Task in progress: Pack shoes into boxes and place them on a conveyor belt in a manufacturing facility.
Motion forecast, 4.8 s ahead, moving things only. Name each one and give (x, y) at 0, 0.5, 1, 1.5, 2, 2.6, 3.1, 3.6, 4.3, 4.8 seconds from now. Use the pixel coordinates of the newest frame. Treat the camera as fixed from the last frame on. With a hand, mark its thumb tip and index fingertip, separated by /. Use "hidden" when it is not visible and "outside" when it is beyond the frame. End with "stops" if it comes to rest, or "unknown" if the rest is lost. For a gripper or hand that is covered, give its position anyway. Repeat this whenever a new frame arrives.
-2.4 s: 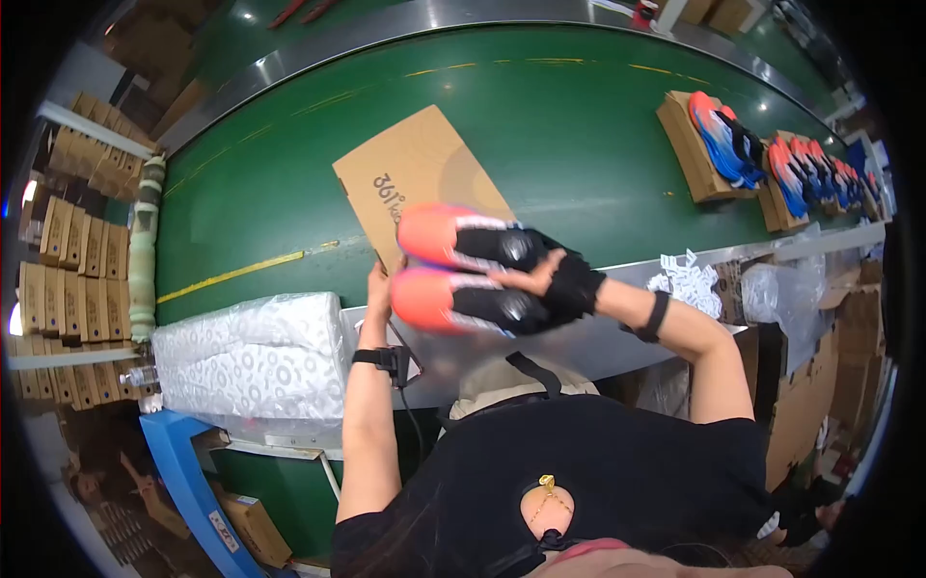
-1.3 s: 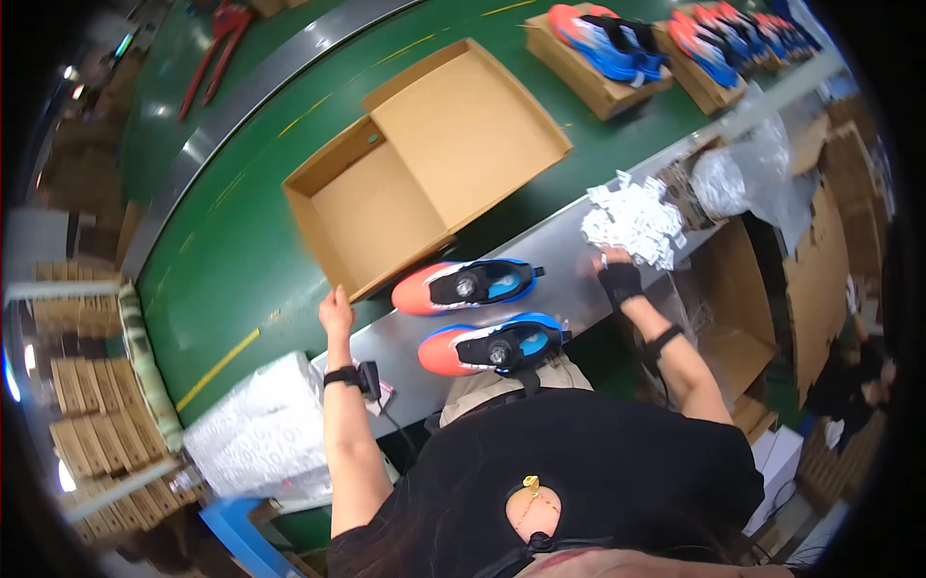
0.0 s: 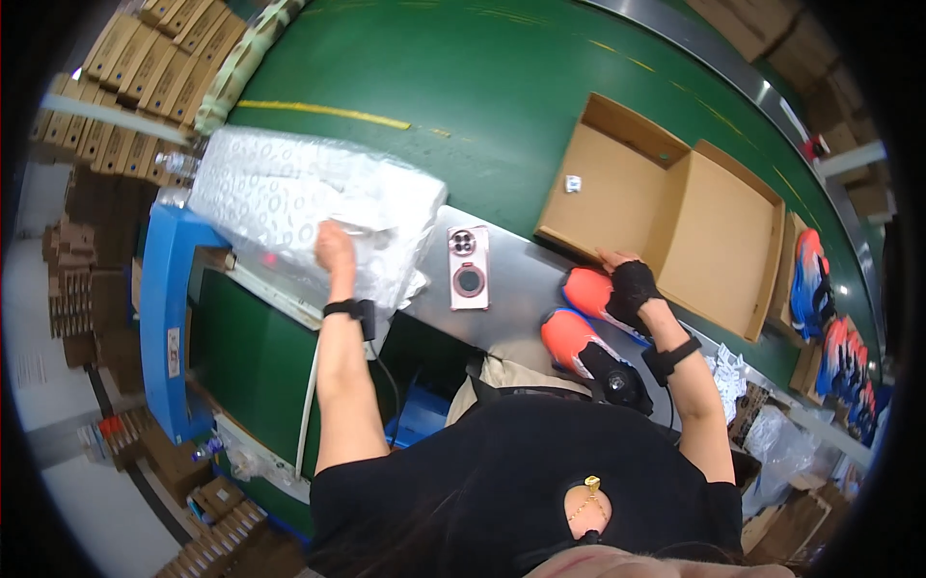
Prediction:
brown cardboard shoe box: (661, 217) (710, 170) (710, 170) (710, 170) (710, 170) (710, 170) (710, 170) (710, 170) (646, 146) (667, 166)
orange and blue sneaker: (590, 361) (590, 361) (590, 361) (591, 360) (677, 202) (567, 218) hidden hidden hidden hidden
orange and blue sneaker: (600, 301) (600, 301) (600, 301) (600, 301) (600, 301) (600, 301) (590, 304) (566, 156) hidden hidden
patterned tissue paper sheet: (311, 202) (607, 156) (698, 252) (709, 234) (680, 200) (669, 181) (652, 185) (652, 185) hidden hidden
left hand: (330, 223)/(330, 231) (702, 206)/(689, 193) (545, 208)/(518, 163) (568, 196)/(549, 200) (468, 121)/(465, 131) (607, 196)/(607, 176) (589, 319)/(613, 280) (571, 161)/(565, 160) (542, 183)/(535, 187) (545, 195)/(540, 197)
right hand: (612, 284)/(602, 254) (667, 218)/(663, 212) (785, 334)/(784, 337) (611, 404)/(611, 394) (691, 252)/(673, 245) (606, 255)/(611, 228) (622, 330)/(626, 286) (602, 313)/(609, 289) (634, 257)/(626, 225) (633, 262)/(630, 234)

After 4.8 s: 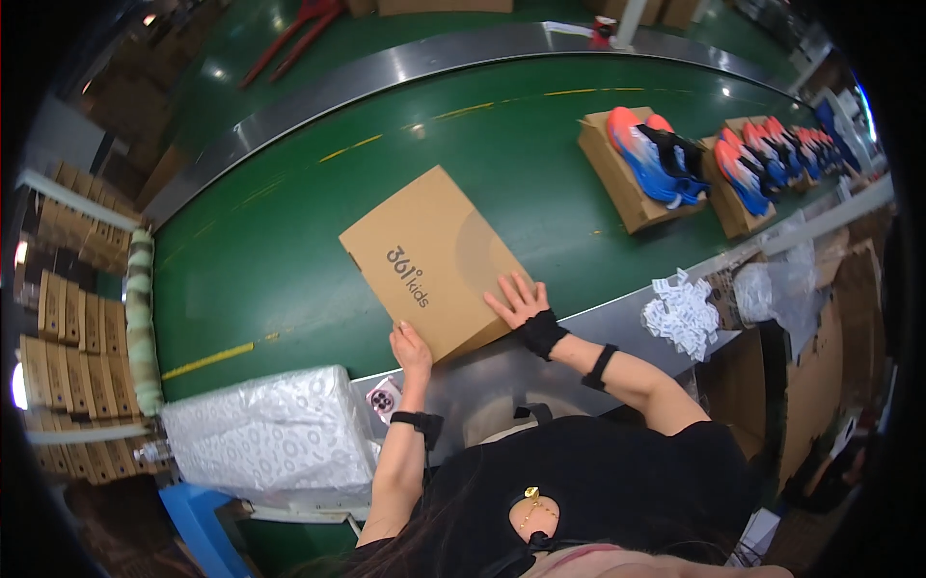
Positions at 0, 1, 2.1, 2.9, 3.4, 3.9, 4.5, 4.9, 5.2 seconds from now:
brown cardboard shoe box: (433, 263) (287, 522) hidden hidden hidden hidden hidden hidden hidden
brown cardboard shoe box: (634, 176) (605, 177) (540, 258) (540, 258) (540, 258) (506, 258) (556, 222) (569, 223) (512, 239)
orange and blue sneaker: (647, 159) (647, 159) (520, 253) (512, 243) (506, 251) (511, 263) (561, 408) stops
orange and blue sneaker: (677, 152) (677, 152) (584, 261) (564, 224) (573, 245) (562, 239) (560, 358) stops
left hand: (403, 322)/(404, 323) (329, 454)/(330, 436) (503, 268)/(486, 238) (498, 203)/(490, 194) (491, 297)/(464, 287) (487, 301)/(479, 310) (564, 252)/(530, 255) (484, 281)/(458, 263) (416, 333)/(406, 326)
right hand: (511, 308)/(488, 292) (600, 215)/(603, 225) (571, 264)/(572, 234) (565, 170)/(557, 170) (585, 276)/(587, 235) (570, 291)/(562, 259) (595, 322)/(611, 277) (639, 259)/(649, 246) (645, 292)/(643, 277)

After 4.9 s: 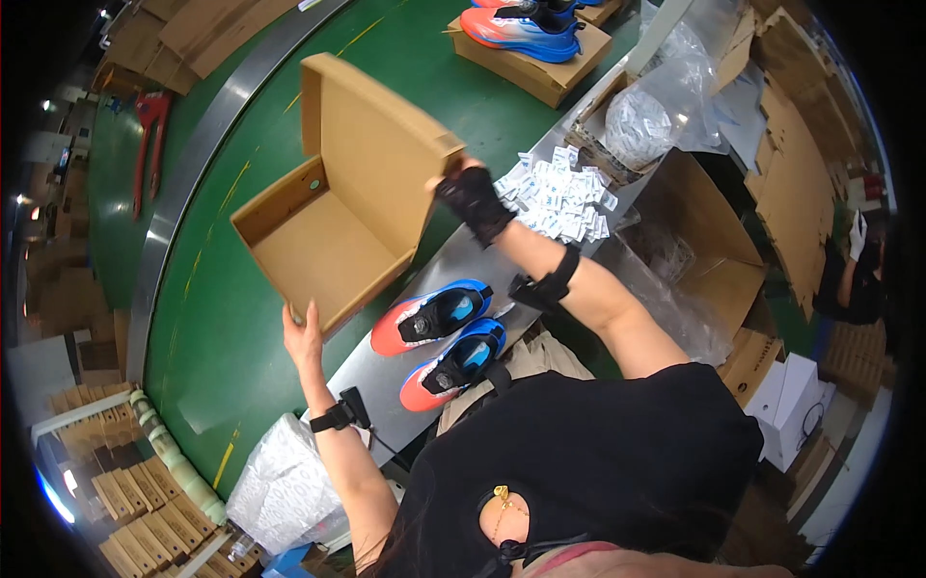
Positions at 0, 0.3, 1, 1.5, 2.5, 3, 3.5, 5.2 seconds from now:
brown cardboard shoe box: (347, 202) (342, 232) (357, 219) stops
small white desiccant packet: hidden hidden (401, 223) (356, 280) (326, 316) (309, 336) hidden hidden
patterned tissue paper sheet: hidden hidden hidden (291, 492) (238, 381) (322, 198) (298, 225) (251, 278)
left hand: (307, 303)/(287, 299) (319, 356)/(311, 353) (306, 421)/(298, 421) (331, 461)/(312, 470) (253, 324)/(249, 317) (289, 356)/(265, 361) (321, 337)/(285, 300) (269, 303)/(277, 289)
right hand: (427, 190)/(441, 164) (501, 195)/(492, 181) (400, 224)/(398, 211) (349, 284)/(355, 275) (297, 322)/(306, 329) (463, 82)/(472, 88) (483, 92)/(489, 98) (296, 318)/(288, 306)

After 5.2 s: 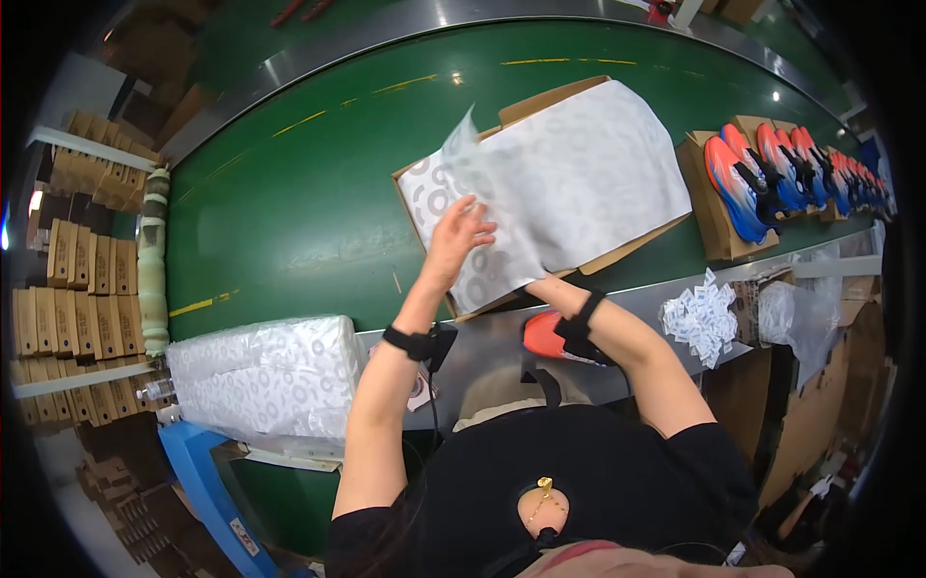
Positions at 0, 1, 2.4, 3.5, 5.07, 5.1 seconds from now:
brown cardboard shoe box: (535, 202) (535, 202) (460, 222) hidden hidden hidden
orange and blue sneaker: (561, 338) (468, 221) hidden hidden hidden hidden
brown cardboard shoe box: (719, 207) (719, 207) (719, 207) (708, 209) (574, 224) (574, 224)
orange and blue sneaker: (735, 189) (735, 189) (735, 189) (735, 189) (545, 221) (542, 219)
orange and blue sneaker: (752, 173) (752, 173) (752, 173) (752, 173) (586, 216) (584, 214)
left hand: (474, 211)/(480, 203) (475, 234)/(469, 232) (428, 272)/(420, 269) (273, 426)/(291, 414) (536, 213)/(526, 191) (533, 202)/(522, 183)
right hand: (475, 244)/(468, 224) (565, 267)/(573, 234) (536, 278)/(519, 254) (680, 237)/(677, 251) (594, 204)/(589, 183) (592, 192)/(587, 175)

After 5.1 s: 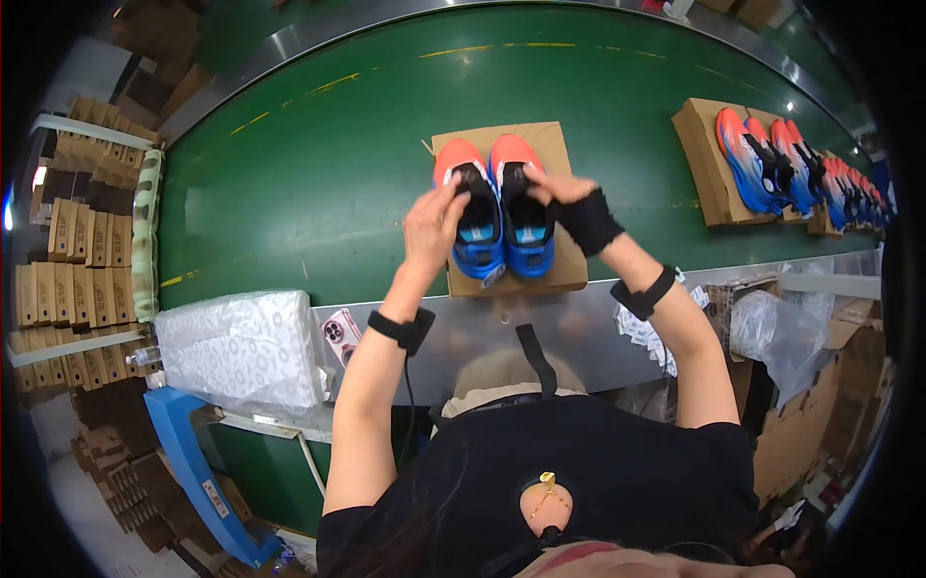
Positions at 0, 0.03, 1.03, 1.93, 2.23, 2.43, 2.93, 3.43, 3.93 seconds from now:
brown cardboard shoe box: (509, 214) (509, 214) (500, 198) (546, 191) (514, 210) (511, 212) (491, 208) (475, 210) (475, 212)
orange and blue sneaker: (470, 210) (468, 208) (463, 253) (507, 382) stops
orange and blue sneaker: (522, 205) (521, 203) (512, 213) (494, 336) stops
left hand: (465, 201)/(456, 179) (462, 191)/(454, 171) (442, 253)/(446, 259) (525, 245)/(483, 211) (397, 262)/(387, 251) (400, 273)/(389, 261) (286, 354)/(267, 355) (287, 351)/(272, 345) (300, 353)/(298, 352)
right hand: (532, 193)/(527, 171) (530, 181)/(525, 162) (515, 271)/(493, 241) (579, 271)/(604, 248) (598, 286)/(598, 298) (514, 271)/(522, 238) (477, 299)/(472, 270) (471, 298)/(468, 271) (465, 297)/(458, 270)

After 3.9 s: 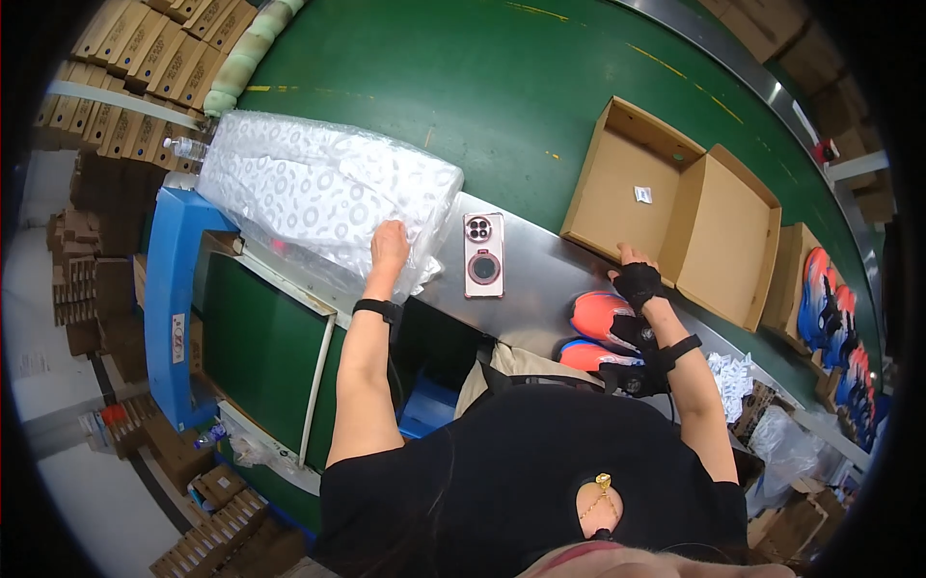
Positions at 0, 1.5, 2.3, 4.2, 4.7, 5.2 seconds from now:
brown cardboard shoe box: (676, 214) (661, 208) (732, 152) stops
orange and blue sneaker: (611, 368) (611, 368) (611, 368) (611, 368) (619, 375) (673, 236)
patterned tissue paper sheet: (333, 192) (329, 195) (333, 211) (655, 224) (709, 227) (683, 189)
patterned tissue paper sheet: hidden hidden hidden (487, 173) (524, 110) (524, 110)
left hand: (404, 228)/(401, 226) (407, 237)/(405, 234) (363, 237)/(373, 238) (508, 170)/(492, 158) (579, 182)/(560, 198) (525, 150)/(519, 147)
right hand: (615, 274)/(622, 248) (602, 266)/(609, 235) (480, 274)/(484, 227) (823, 337)/(819, 348) (638, 403)/(645, 391) (699, 273)/(691, 286)

